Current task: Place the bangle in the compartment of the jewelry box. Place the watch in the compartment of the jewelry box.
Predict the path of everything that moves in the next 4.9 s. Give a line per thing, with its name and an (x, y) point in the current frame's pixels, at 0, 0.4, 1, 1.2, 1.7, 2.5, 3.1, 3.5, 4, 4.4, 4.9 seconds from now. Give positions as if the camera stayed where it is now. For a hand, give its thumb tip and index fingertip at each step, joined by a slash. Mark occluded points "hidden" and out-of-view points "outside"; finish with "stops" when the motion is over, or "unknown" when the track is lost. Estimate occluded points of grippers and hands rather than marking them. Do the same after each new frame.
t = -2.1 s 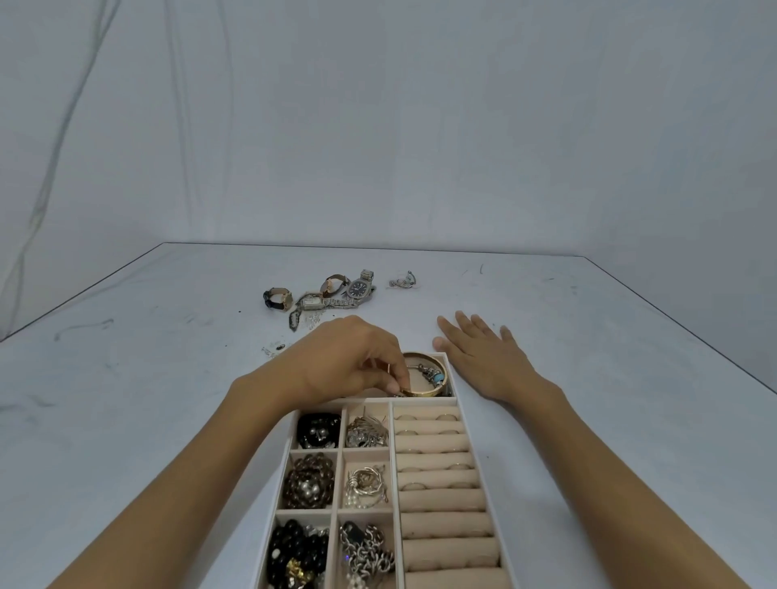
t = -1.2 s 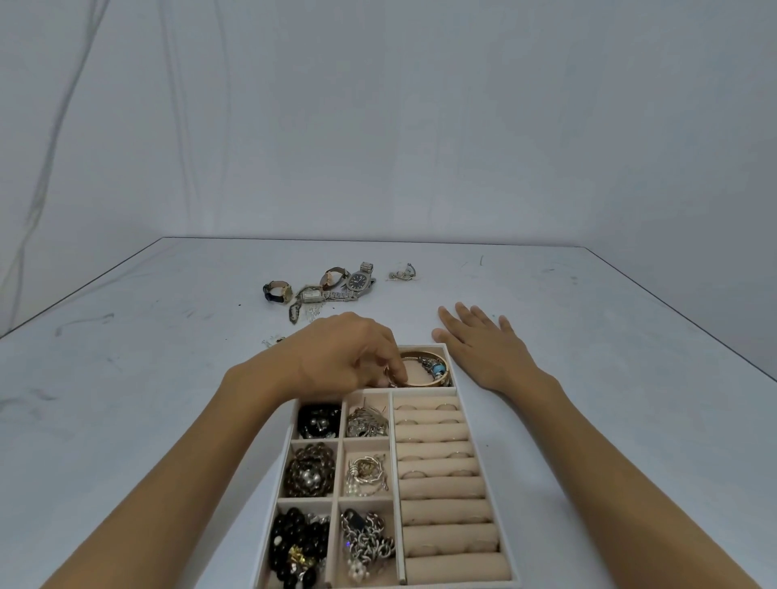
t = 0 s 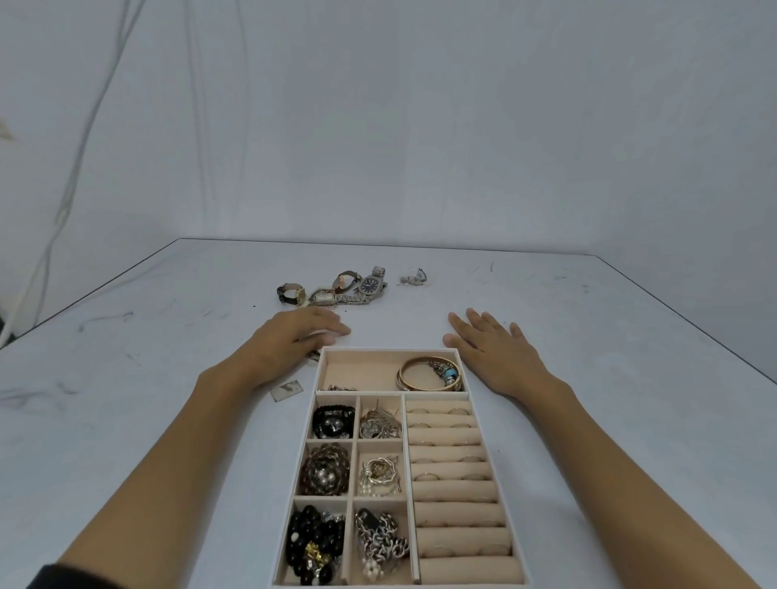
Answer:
thin silver charm bangle: (415, 278) (415, 278) (415, 278) (415, 278) (413, 283) (433, 310) (434, 344) (432, 365) (428, 368) stops
left hand: (334, 338)/(355, 331) (326, 343)/(355, 348) (352, 337)/(354, 313) stops
right hand: (451, 336)/(453, 310) (447, 339)/(418, 325) (435, 314)/(422, 298) (425, 289)/(421, 273) (412, 283)/(412, 281) (427, 312)/(423, 315) (432, 349)/(432, 354) (429, 374)/(421, 369) (439, 354)/(429, 355) (439, 351)/(434, 351) (425, 323)/(431, 332)

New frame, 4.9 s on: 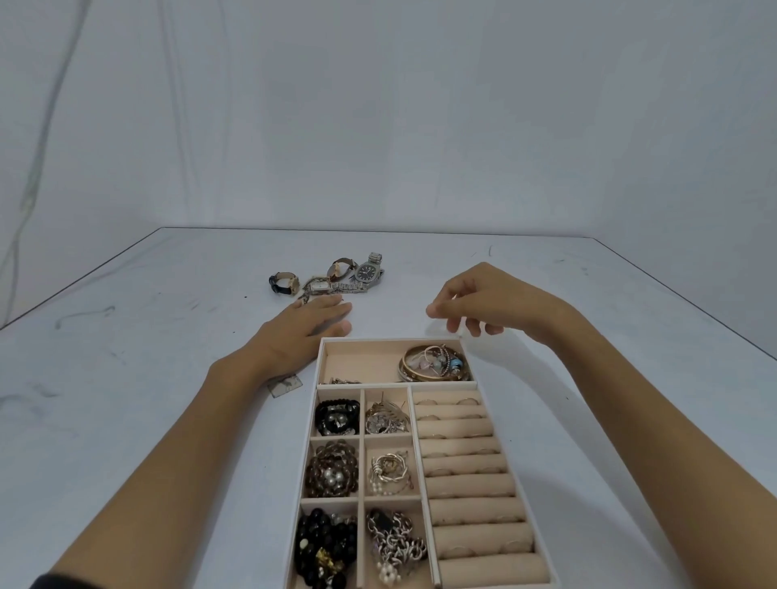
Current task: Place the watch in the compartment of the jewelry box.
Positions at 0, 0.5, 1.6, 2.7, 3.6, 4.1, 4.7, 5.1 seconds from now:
steel watch with dark dial: (368, 272) (368, 272) (381, 265) (383, 356) (390, 365) stops
rectangular silver watch: (319, 285) (319, 285) (323, 294) (326, 359) (328, 368) stops
left hand: (347, 324)/(348, 303) (342, 305)/(347, 291) (330, 301)/(330, 295) (354, 328)/(342, 324) (350, 335)/(340, 334) stops
right hand: (429, 310)/(434, 320) (385, 266)/(401, 277) (372, 264)/(379, 262) (364, 346)/(381, 337) (380, 348)/(401, 341) (412, 339)/(409, 336) (442, 330)/(408, 335) (408, 371)/(411, 334)

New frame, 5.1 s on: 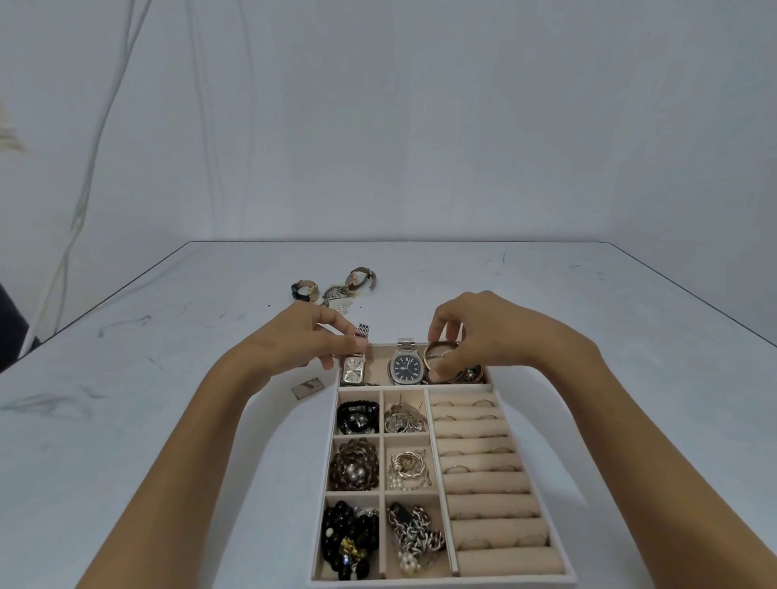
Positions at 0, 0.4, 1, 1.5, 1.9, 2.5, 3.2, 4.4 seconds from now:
right hand: (425, 374)/(427, 339) (434, 373)/(421, 346) (383, 361)/(377, 351) (383, 363)/(377, 358) (382, 365)/(377, 359) (355, 362)/(362, 363) (345, 372)/(360, 368) (345, 346)/(357, 355)

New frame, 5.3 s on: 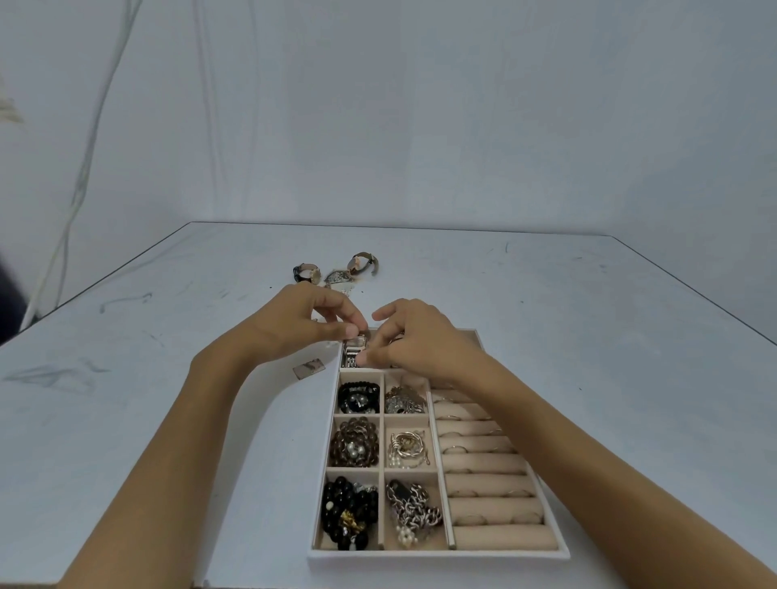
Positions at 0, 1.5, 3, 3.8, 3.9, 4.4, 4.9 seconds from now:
gold watch with black strap: (306, 273) (306, 273) (309, 274) (309, 274) (322, 274) (343, 298) (340, 300)
rose gold watch with brown strap: (362, 262) (362, 262) (358, 262) (375, 273) (379, 274) (383, 323) (382, 342)
left hand: (360, 330)/(366, 330) (373, 354)/(377, 333) (317, 273)/(311, 265) (313, 275)/(301, 256) (330, 272)/(317, 253) (351, 290)/(343, 274) (350, 291)/(341, 273)
right hand: (362, 355)/(363, 362) (384, 356)/(385, 329) (343, 260)/(364, 264) (369, 271)/(378, 255) (369, 271)/(382, 249) (369, 316)/(370, 294) (366, 326)/(369, 312)

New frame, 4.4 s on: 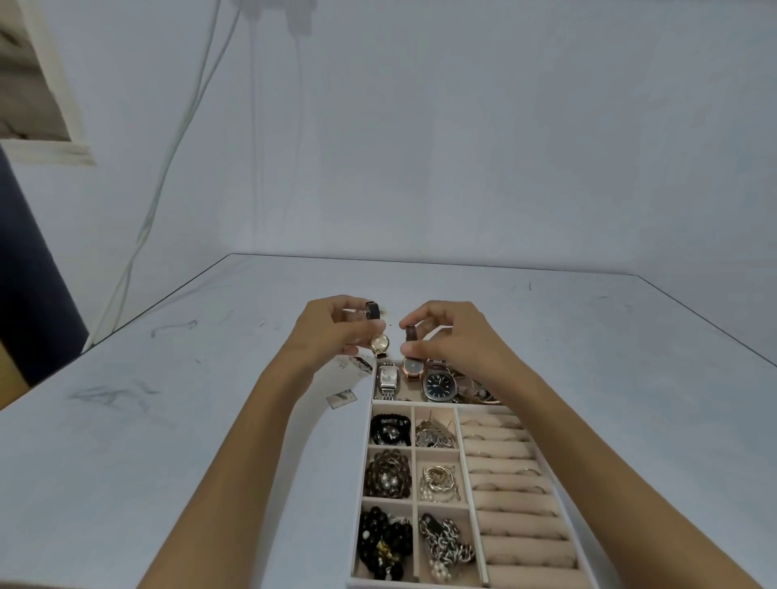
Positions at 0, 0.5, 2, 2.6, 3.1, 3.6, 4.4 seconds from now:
gold watch with black strap: (378, 333) (375, 334) (408, 375) (408, 379) stops
rose gold watch with brown strap: (413, 357) (412, 375) (419, 375) stops
left hand: (384, 325)/(376, 309) (382, 325)/(374, 308) (414, 365)/(412, 347) (412, 361)/(416, 344) (410, 361)/(411, 351) stops
right hand: (400, 350)/(401, 329) (397, 359)/(399, 346) (417, 356)/(419, 361) (417, 345)/(419, 357) (412, 354)/(419, 356) stops

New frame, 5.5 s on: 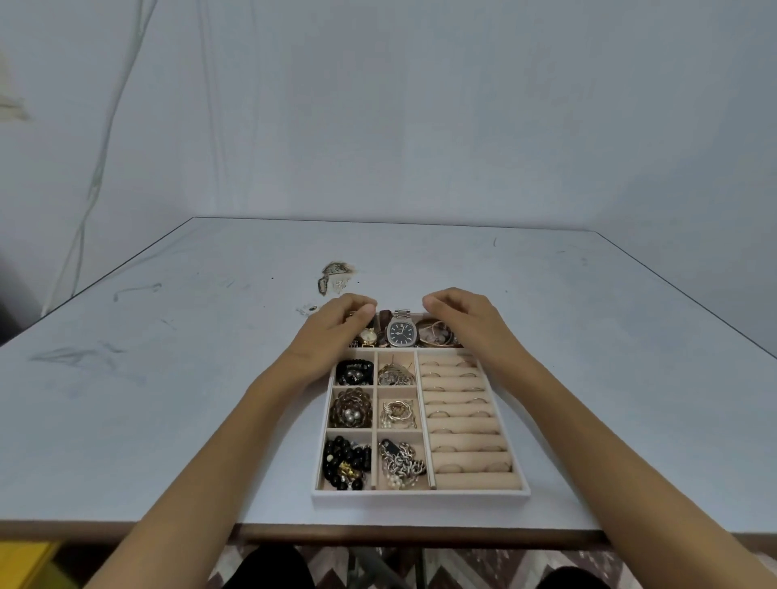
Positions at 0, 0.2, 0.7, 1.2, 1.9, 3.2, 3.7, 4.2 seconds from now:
pink jewelry box tray: (413, 400) (413, 400) (413, 400) (409, 397) (415, 398) (424, 270) (420, 274) (420, 276)
left hand: (374, 301)/(379, 306) (375, 283)/(381, 317) (344, 290)/(365, 309) (316, 328)/(317, 334) (342, 322)/(340, 296) (381, 215)/(376, 220) (379, 221)/(375, 232) (388, 218)/(383, 230)
right hand: (426, 297)/(418, 305) (425, 294)/(415, 318) (441, 298)/(428, 311) (473, 337)/(473, 316) (475, 328)/(491, 291) (460, 210)/(448, 224) (459, 217)/(442, 239) (456, 221)/(445, 236)

